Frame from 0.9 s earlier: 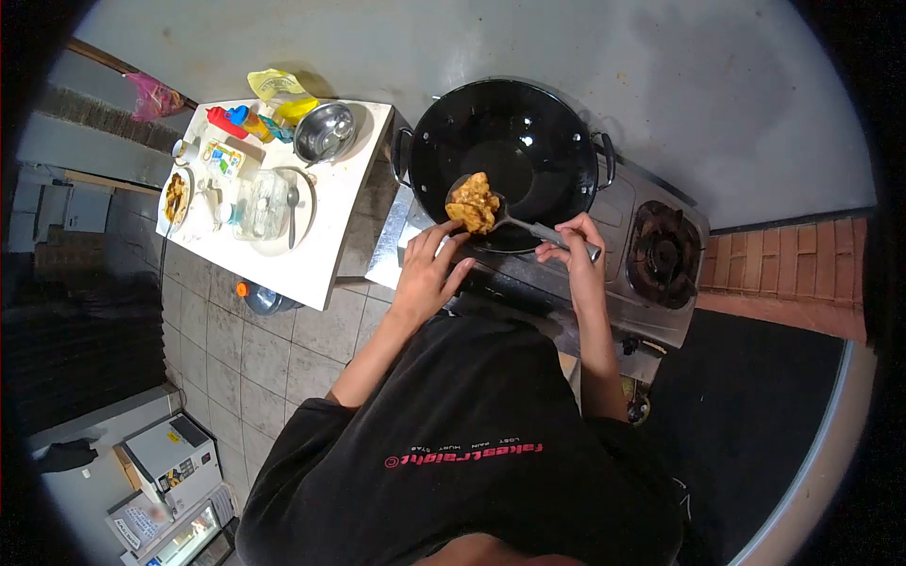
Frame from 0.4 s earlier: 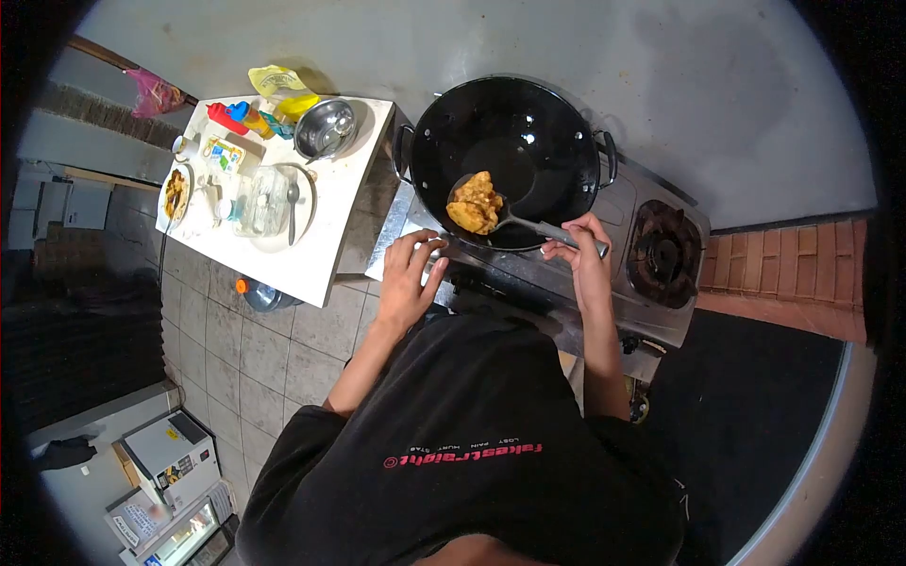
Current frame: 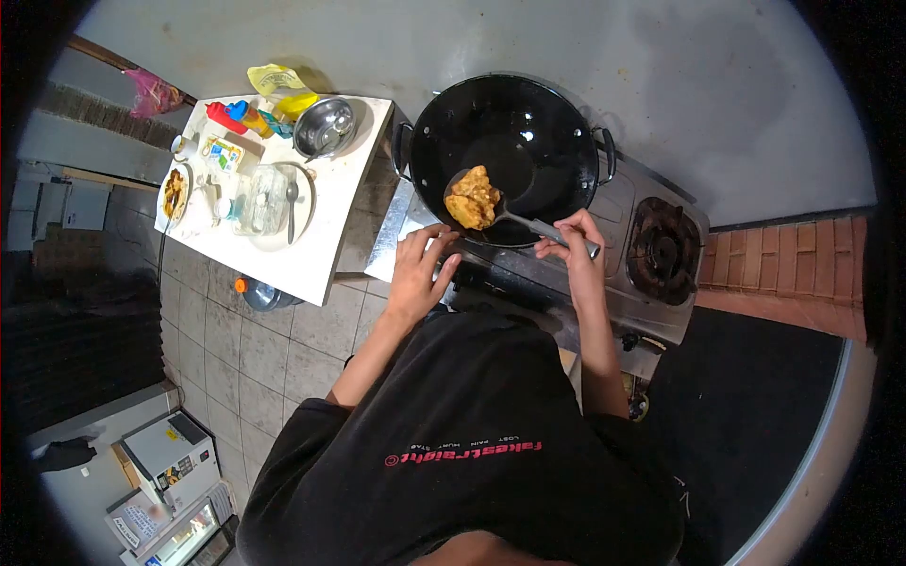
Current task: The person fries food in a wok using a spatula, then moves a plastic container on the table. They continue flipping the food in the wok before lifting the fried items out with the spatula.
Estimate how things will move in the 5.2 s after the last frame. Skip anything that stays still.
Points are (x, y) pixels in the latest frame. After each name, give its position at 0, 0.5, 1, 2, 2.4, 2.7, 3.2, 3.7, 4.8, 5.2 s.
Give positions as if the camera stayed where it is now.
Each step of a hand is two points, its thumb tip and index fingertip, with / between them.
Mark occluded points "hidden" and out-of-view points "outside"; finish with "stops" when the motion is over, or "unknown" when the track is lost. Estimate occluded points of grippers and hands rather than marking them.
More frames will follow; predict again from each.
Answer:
metal spatula with grey handle: (520, 219) (514, 218) (515, 218) (516, 220) (518, 220) (518, 217) (521, 219) (531, 223) (532, 217) (542, 215)
golden fried fritters: (471, 198) (465, 195) (467, 196) (468, 198) (469, 198) (470, 198) (475, 198) (482, 202) (483, 201) (491, 202)
left hand: (456, 258)/(455, 236) (473, 255)/(466, 221) (459, 261)/(453, 230) unknown
right hand: (564, 222)/(560, 230) (559, 222)/(555, 230) (565, 219)/(559, 226) (561, 224)/(557, 232) (564, 220)/(559, 229) (568, 217)/(563, 224) (566, 225)/(561, 230) (579, 228)/(572, 233) (577, 213)/(574, 220) (585, 213)/(584, 222)

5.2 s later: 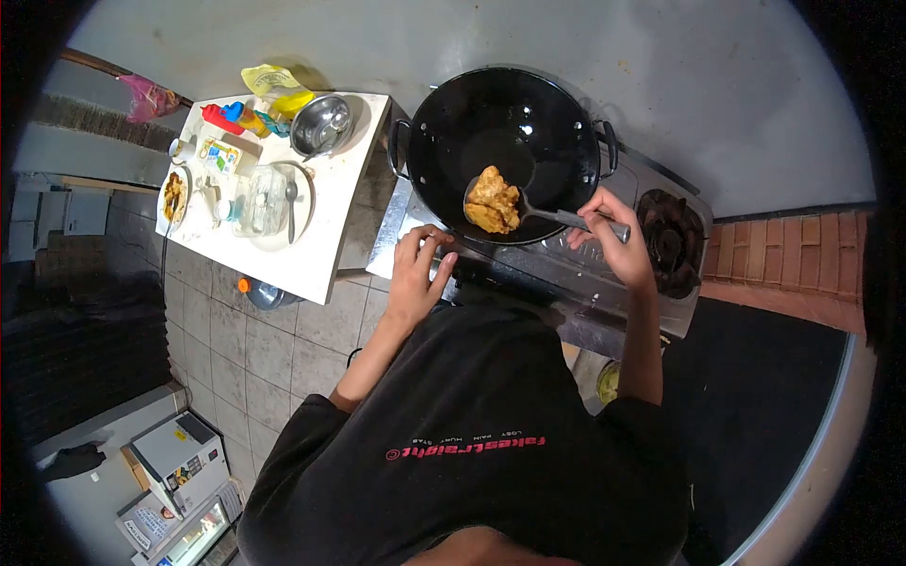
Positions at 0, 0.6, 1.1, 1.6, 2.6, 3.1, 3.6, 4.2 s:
metal spatula with grey handle: (544, 214) (531, 206) (559, 188) (588, 192) (591, 244) (669, 403) outside outside
golden fried fritters: (491, 201) (478, 198) (501, 175) (527, 163) (534, 194) (645, 333) (664, 539) outside
left hand: (455, 256)/(449, 241) (453, 257)/(446, 241) (442, 256)/(437, 243) (423, 236)/(426, 225) (424, 185)/(457, 189) (587, 268)/(617, 294) (678, 493)/(683, 506) (672, 564)/outside
right hand: (588, 211)/(586, 220) (579, 190)/(574, 198) (616, 178)/(611, 188) (651, 195)/(644, 199) (661, 269)/(654, 267) (710, 458)/(703, 455) outside outside

